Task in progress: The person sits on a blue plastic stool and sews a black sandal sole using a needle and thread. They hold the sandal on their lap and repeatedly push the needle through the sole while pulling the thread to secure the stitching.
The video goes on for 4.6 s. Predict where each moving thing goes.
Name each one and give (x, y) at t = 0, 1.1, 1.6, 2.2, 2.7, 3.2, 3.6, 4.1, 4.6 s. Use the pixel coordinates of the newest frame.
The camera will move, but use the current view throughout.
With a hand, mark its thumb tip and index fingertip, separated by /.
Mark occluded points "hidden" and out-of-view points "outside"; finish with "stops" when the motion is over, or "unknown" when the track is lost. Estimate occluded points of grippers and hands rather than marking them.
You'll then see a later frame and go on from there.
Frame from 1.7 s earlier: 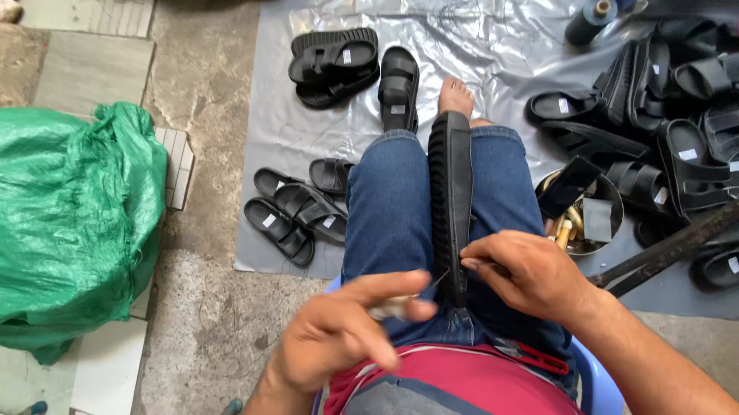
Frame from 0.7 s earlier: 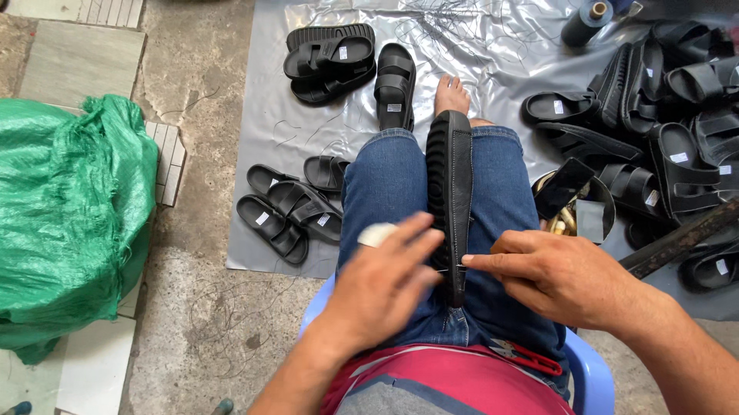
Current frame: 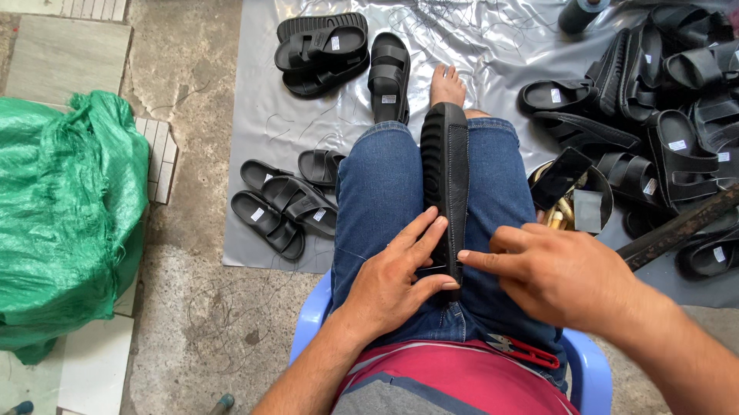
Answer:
sewing awl needle: (462, 264) (471, 258) (466, 259) (534, 244) (544, 233) (555, 222) (498, 257) (494, 247) (464, 258)
thin stitching thread: (436, 266) (442, 274) (443, 259) (490, 260) (461, 266) (478, 262) (442, 275) (428, 262) hidden
left hand: (451, 285)/(443, 221) (399, 295)/(406, 296) (435, 265)/(429, 238) (483, 287)/(478, 244) (462, 291)/(462, 282) (423, 284)/(435, 244) (409, 339)/(432, 308) (379, 241)/(389, 253) (458, 287)/(445, 207)
right hand: (500, 280)/(463, 257) (501, 272)/(475, 256) (486, 275)/(468, 258) (558, 272)/(508, 237) (475, 269)/(488, 275) (586, 219)/(552, 198) (480, 257)/(472, 250) (499, 285)/(473, 245) (506, 267)/(464, 253)

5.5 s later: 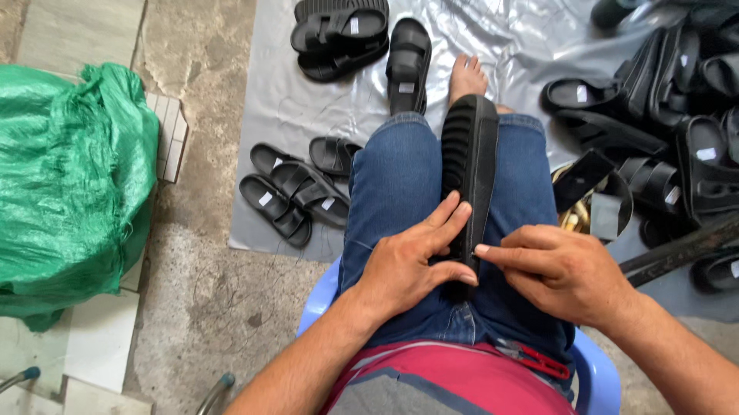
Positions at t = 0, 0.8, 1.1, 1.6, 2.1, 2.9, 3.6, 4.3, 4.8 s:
sewing awl needle: hidden (482, 259) (479, 259) (517, 255) (556, 250) (533, 253) (513, 257) (480, 255) (477, 255)
thin stitching thread: hidden (465, 260) (465, 260) (489, 262) (511, 265) (487, 262) (452, 262) (450, 258) (456, 262)
left hand: (473, 280)/(469, 208) (453, 298)/(454, 301) (453, 281)/(467, 248) (455, 280)/(481, 227) (491, 289)/(492, 245) (451, 301)/(459, 282) (457, 298)/(456, 229) (442, 264)/(440, 203) (471, 278)/(466, 210)
right hand: (506, 265)/(479, 252) (508, 276)/(485, 256) (502, 278)/(482, 257) (501, 280)/(480, 258) (575, 283)/(527, 241) outside (490, 258)/(488, 253) (522, 268)/(479, 250) (514, 273)/(481, 247)

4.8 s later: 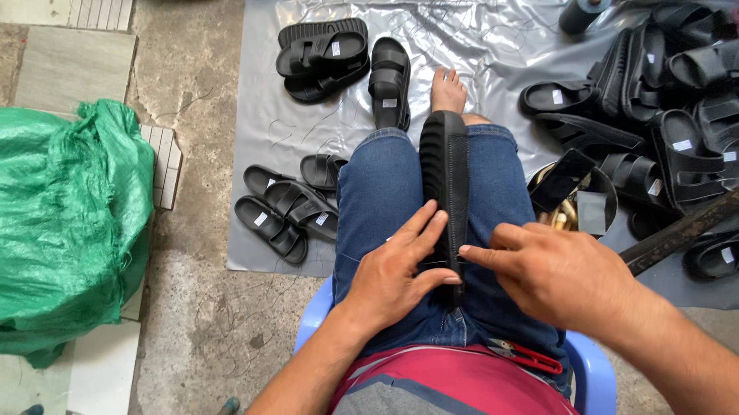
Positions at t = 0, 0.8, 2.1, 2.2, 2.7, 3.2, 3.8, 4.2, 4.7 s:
black sandal with ribbed sole: (445, 205) (450, 205) (441, 224) (443, 227) (444, 230) (444, 229) (442, 226) (445, 229) (443, 234)
sewing awl needle: (461, 258) (459, 259) (500, 270) (518, 289) (458, 287) (472, 279) (488, 270) (490, 278) (464, 279)
thin stitching thread: (436, 262) (436, 262) (483, 277) (487, 292) (447, 289) (455, 292) (438, 292) (439, 280) (412, 287)
left hand: (455, 280)/(444, 215) (452, 284)/(442, 229) (472, 304)/(466, 261) (464, 292)/(466, 279) (435, 290)/(437, 282) (445, 321)/(446, 316) (400, 366)/(418, 384) (426, 294)/(443, 259) (362, 258)/(355, 229)
right hand: (496, 273)/(464, 250) (480, 274)/(466, 260) (547, 298)/(498, 261) (532, 303)/(495, 256) (459, 301)/(460, 297) (550, 248)/(546, 250) (467, 276)/(464, 268) (471, 282)/(466, 271) (495, 289)/(458, 269)

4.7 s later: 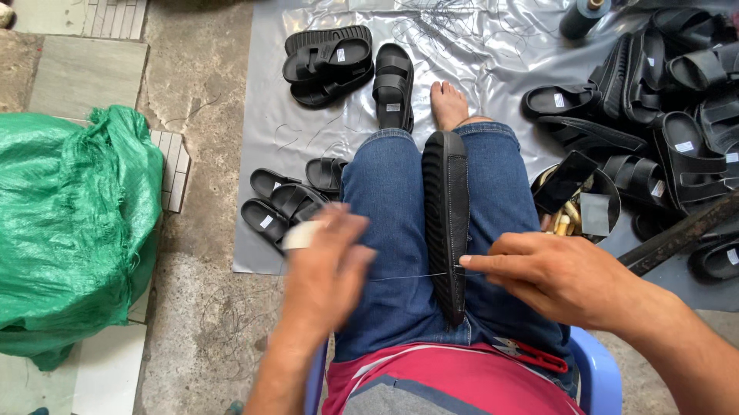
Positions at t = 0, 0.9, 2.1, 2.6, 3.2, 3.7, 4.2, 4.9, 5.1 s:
sewing awl needle: (466, 270) hidden hidden hidden (507, 262) (501, 257) (494, 252) (468, 257) (463, 257)
thin stitching thread: (416, 276) hidden hidden hidden (465, 264) (479, 264) (445, 280) (396, 267) (432, 263)
left hand: (367, 250)/(360, 221) (465, 289)/(453, 224) (441, 288)/(450, 286) (430, 279)/(465, 241) (453, 270)/(457, 265) (439, 299)/(448, 282) (406, 326)/(432, 326) (336, 231)/(329, 242) (409, 258)/(403, 212)
right hand: (498, 279)/(461, 260) (495, 276)/(468, 261) (484, 278)/(467, 260) (512, 288)/(475, 256) (481, 265)/(477, 265) (644, 157)/(630, 141) (476, 260)/(472, 252) (505, 270)/(469, 253) (500, 267)/(461, 254)

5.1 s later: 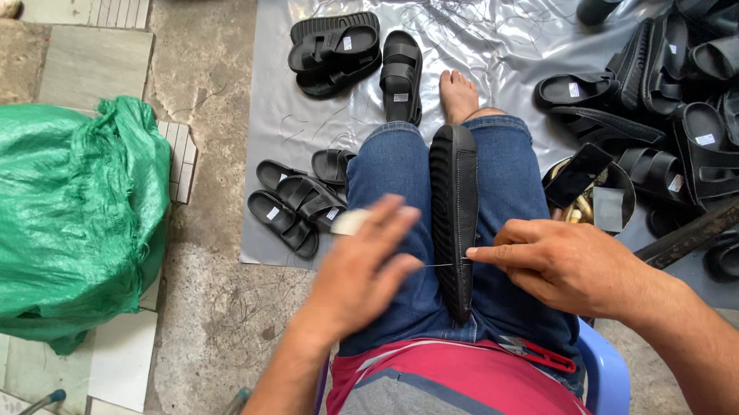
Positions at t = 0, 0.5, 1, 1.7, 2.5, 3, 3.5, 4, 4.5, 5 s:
sewing awl needle: (469, 259) hidden hidden (469, 256) (548, 231) (500, 257) (494, 265) (487, 273) (509, 252) (471, 253)
thin stitching thread: (436, 265) (441, 267) (441, 270) (442, 273) (494, 257) (469, 257) (483, 276) (449, 272) (448, 263) (433, 260)
left hand: (413, 260)/(408, 214) (456, 285)/(450, 214) (461, 284)/(453, 217) (408, 293)/(408, 295) (454, 282)/(469, 239) (466, 260)/(469, 259) (456, 300)/(461, 289) (430, 298)/(445, 303) (437, 270)/(456, 239) (404, 252)/(404, 216)
right hand: (506, 270)/(467, 256) (506, 274)/(468, 256) (500, 271)/(471, 258) (498, 271)/(476, 255) (569, 266)/(518, 234) (481, 270)/(475, 257) (538, 242)/(533, 254) (486, 257)/(487, 250) (480, 250)/(477, 245) (510, 267)/(471, 253)

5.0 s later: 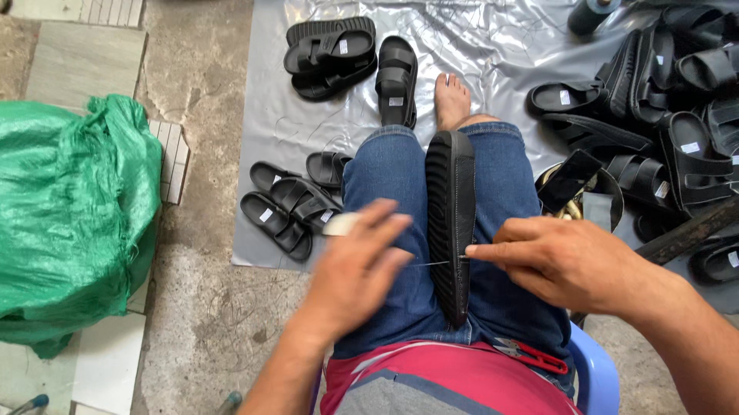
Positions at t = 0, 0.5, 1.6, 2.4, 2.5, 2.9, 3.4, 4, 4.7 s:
sewing awl needle: (466, 257) hidden hidden hidden (456, 260) (462, 257) (460, 259) (500, 255) (508, 270)
thin stitching thread: (430, 264) (438, 265) (438, 265) (438, 265) (438, 265) (437, 268) (439, 260) (493, 270) (470, 268)
left hand: (402, 256)/(402, 220) (455, 284)/(448, 218) (465, 286)/(454, 220) (455, 288)/(448, 224) (459, 286)/(449, 220) (415, 280)/(417, 272) (430, 267)/(432, 249) (433, 269)/(465, 239) (457, 274)/(460, 269)
right hand: (505, 271)/(467, 257) (504, 270)/(468, 253) (488, 270)/(470, 255) (485, 268)/(464, 257) (477, 264)/(467, 254) (488, 275)/(467, 254) (483, 276)/(465, 256) (562, 291)/(504, 249) (483, 265)/(493, 279)

